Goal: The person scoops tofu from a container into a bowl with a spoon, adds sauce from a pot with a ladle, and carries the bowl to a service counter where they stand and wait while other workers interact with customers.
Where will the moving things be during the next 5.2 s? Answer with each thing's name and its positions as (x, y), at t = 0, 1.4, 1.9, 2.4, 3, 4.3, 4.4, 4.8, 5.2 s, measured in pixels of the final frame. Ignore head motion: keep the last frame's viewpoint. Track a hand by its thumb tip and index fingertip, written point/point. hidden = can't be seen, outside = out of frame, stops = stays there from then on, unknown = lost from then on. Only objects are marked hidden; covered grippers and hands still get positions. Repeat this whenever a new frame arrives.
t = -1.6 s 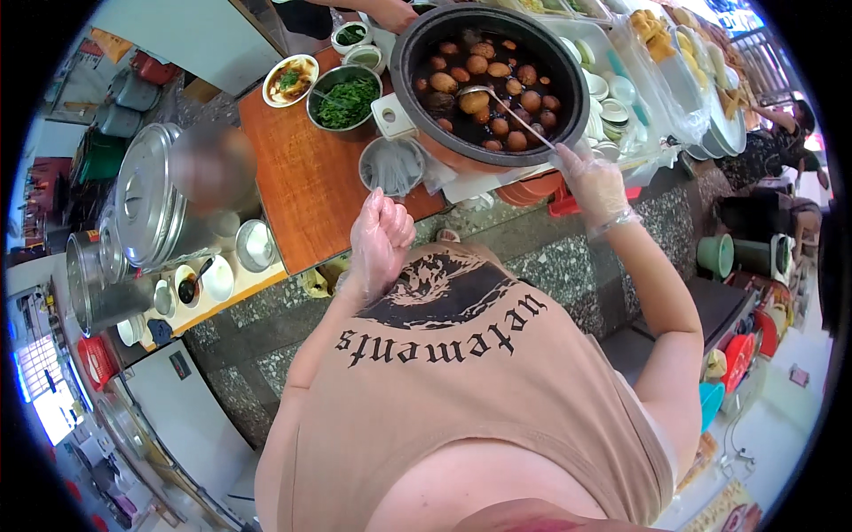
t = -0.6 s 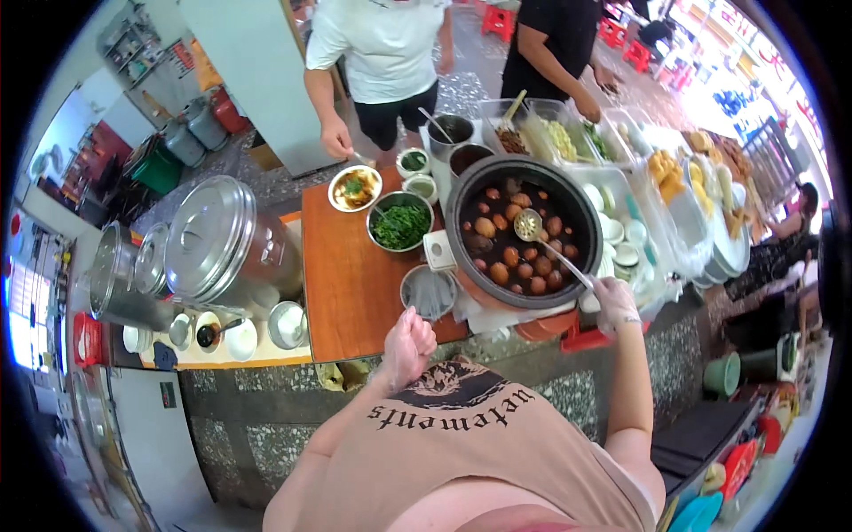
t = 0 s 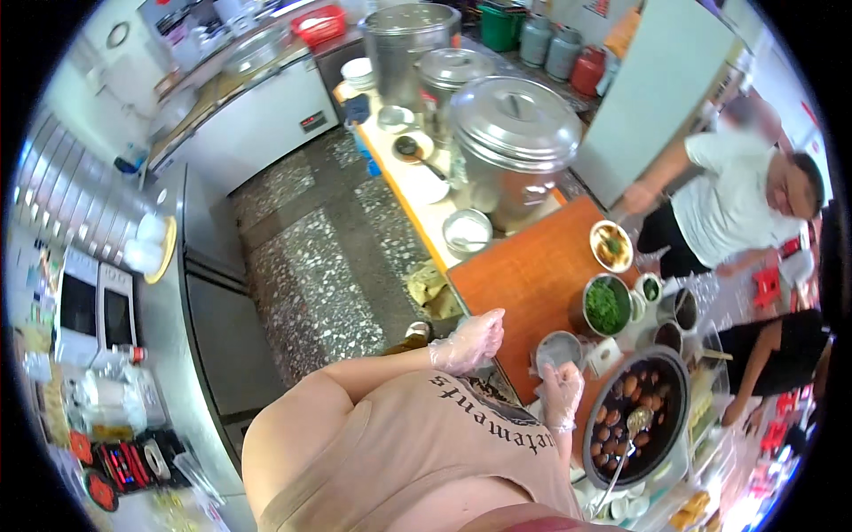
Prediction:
dark blue cloth: (355, 109) (355, 109) (357, 103) (364, 119) (347, 85) (369, 33) (347, 31) (329, 46) (327, 71)
left hand: (502, 312)/(489, 331) (278, 120)/(277, 128) (267, 89)/(264, 93) (273, 67)/(270, 69) (291, 49)/(286, 52) (303, 36)/(301, 37) (318, 35)/(318, 38) (330, 51)/(334, 53) (334, 75)/(336, 77)
right hand: (544, 363)/(558, 384) (346, 126)/(353, 138) (352, 112)/(353, 116) (350, 120)/(362, 118) (350, 86)/(354, 90) (368, 40)/(370, 40) (346, 39)/(349, 38) (337, 43)/(345, 45) (317, 67)/(330, 73)

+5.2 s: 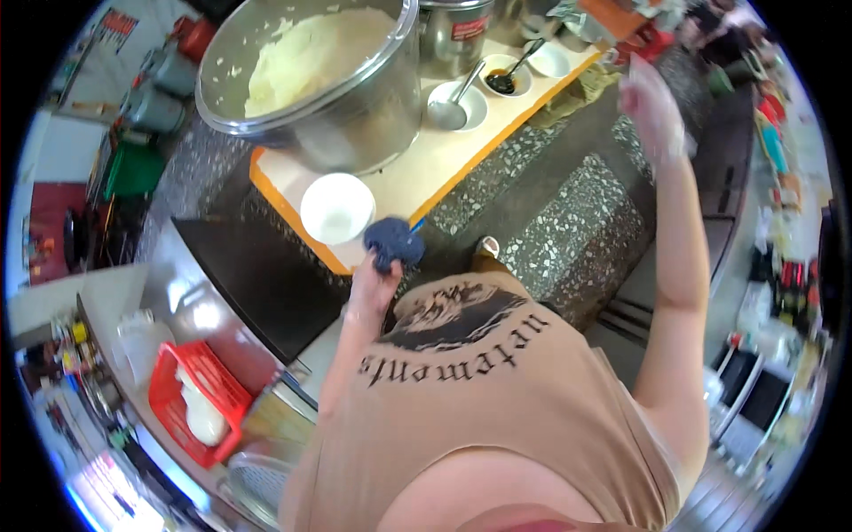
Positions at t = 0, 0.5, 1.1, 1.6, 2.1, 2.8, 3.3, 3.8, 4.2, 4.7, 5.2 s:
dark blue cloth: (394, 242) (416, 166) (406, 164) stops
left hand: (374, 245)/(384, 234) (397, 194)/(387, 194) (526, 112)/(524, 120) (673, 78)/(670, 81) (669, 29)/(670, 33) (653, 4)/(651, 4) (657, 4)/(654, 3) outside (672, 3)/outside (677, 16)/(676, 17) (654, 9)/(658, 13)
right hand: (630, 79)/(623, 63) (569, 196)/(566, 194) (618, 145)/(624, 158) (684, 107)/(688, 114) (697, 32)/(693, 38) outside unknown

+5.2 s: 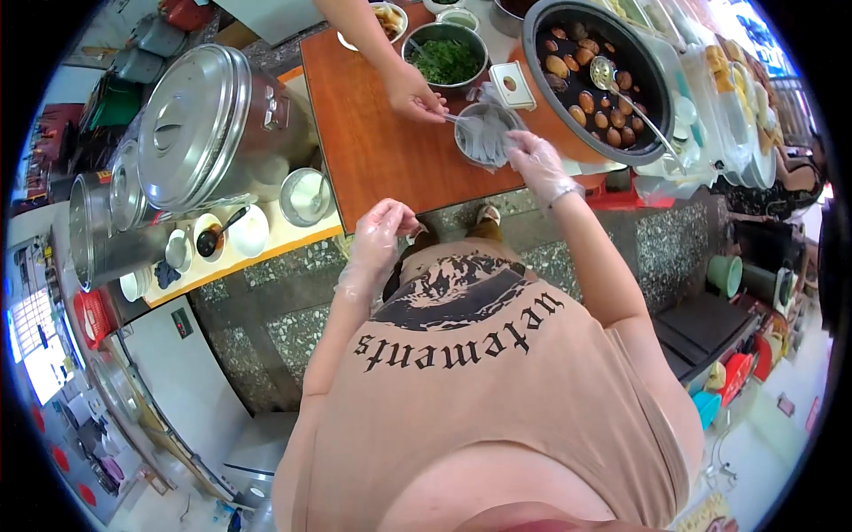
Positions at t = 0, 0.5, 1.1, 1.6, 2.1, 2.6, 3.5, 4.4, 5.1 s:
left hand: (399, 207)/(410, 218) (411, 205)/(417, 209) (569, 73)/(568, 51) (491, 101)/(482, 87) (467, 120)/(461, 106) (445, 149)/(460, 152) (472, 160)/(493, 216) (503, 154)/(510, 213) (528, 185)/(533, 200)
right hand: (507, 151)/(508, 136) (514, 130)/(508, 127) outside outside outside (486, 164)/(455, 123) (493, 159)/(467, 196) (775, 292)/(773, 294) (611, 204)/(590, 167)

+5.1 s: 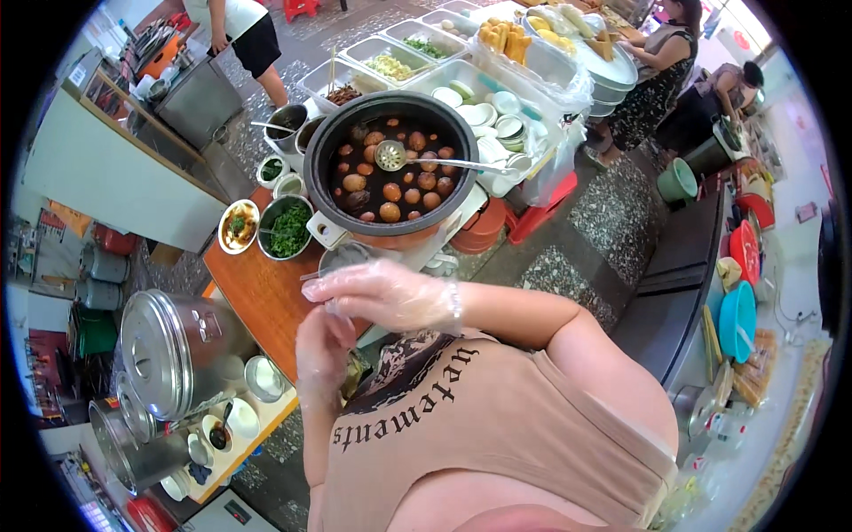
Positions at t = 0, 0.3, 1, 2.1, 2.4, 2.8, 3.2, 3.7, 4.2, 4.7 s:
left hand: (323, 321)/(331, 328) (379, 323)/(390, 319) (360, 289)/(378, 279) (401, 328)/(409, 328) (296, 292)/(308, 265) (253, 322)/(245, 298) (252, 368)/(238, 350) (255, 369)/(240, 350) (264, 368)/(251, 348) (306, 339)/(306, 319)
right hand: (340, 311)/(314, 298) (340, 351)/(337, 346) (352, 320)/(360, 330) (334, 315)/(339, 341) (317, 287)/(299, 305) (297, 292)/(305, 288) (74, 148)/(73, 113) (74, 128)/(72, 102) (69, 144)/(78, 125) (346, 356)/(310, 308)

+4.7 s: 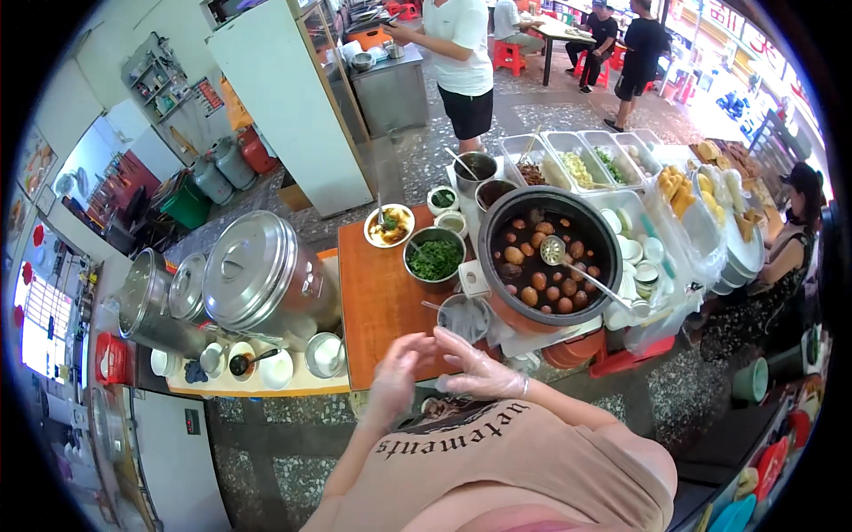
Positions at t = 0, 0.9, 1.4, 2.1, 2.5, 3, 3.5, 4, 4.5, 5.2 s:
left hand: (414, 353)/(424, 338) (409, 322)/(383, 301) (379, 351)/(374, 327) (462, 359)/(474, 357) (468, 366)/(473, 359) (463, 373)/(469, 372) (452, 360)/(452, 322) (413, 359)/(395, 321) (442, 344)/(438, 370) (448, 338)/(453, 313)
right hand: (445, 386)/(436, 333) (406, 309)/(390, 265) (332, 143)/(315, 119) (473, 362)/(477, 365) (475, 373)/(478, 377) (446, 366)/(441, 359) (435, 291)/(430, 279) (358, 203)/(337, 184) (424, 350)/(414, 357) (445, 349)/(443, 310)

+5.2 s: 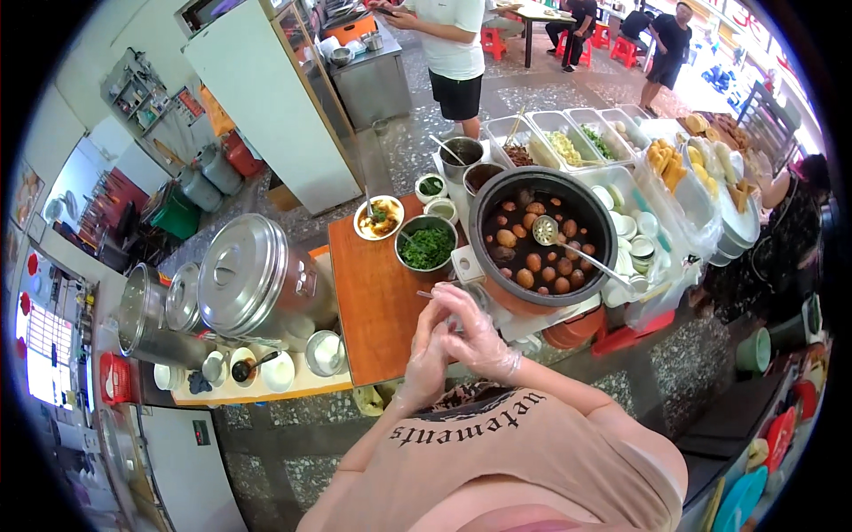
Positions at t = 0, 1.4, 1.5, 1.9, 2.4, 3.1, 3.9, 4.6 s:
left hand: (445, 326)/(448, 300) (484, 368)/(491, 356) (484, 362)/(496, 340) (428, 294)/(403, 256) (387, 272)/(401, 251) (528, 297)/(528, 263) (598, 242)/(623, 211) (572, 378)/(566, 337)
right hand: (443, 337)/(437, 298) (432, 403)/(424, 393) (426, 408)/(412, 387) (397, 369)/(387, 314) (396, 369)/(396, 372) (481, 371)/(473, 365) (534, 298)/(520, 289) (505, 360)/(488, 342)

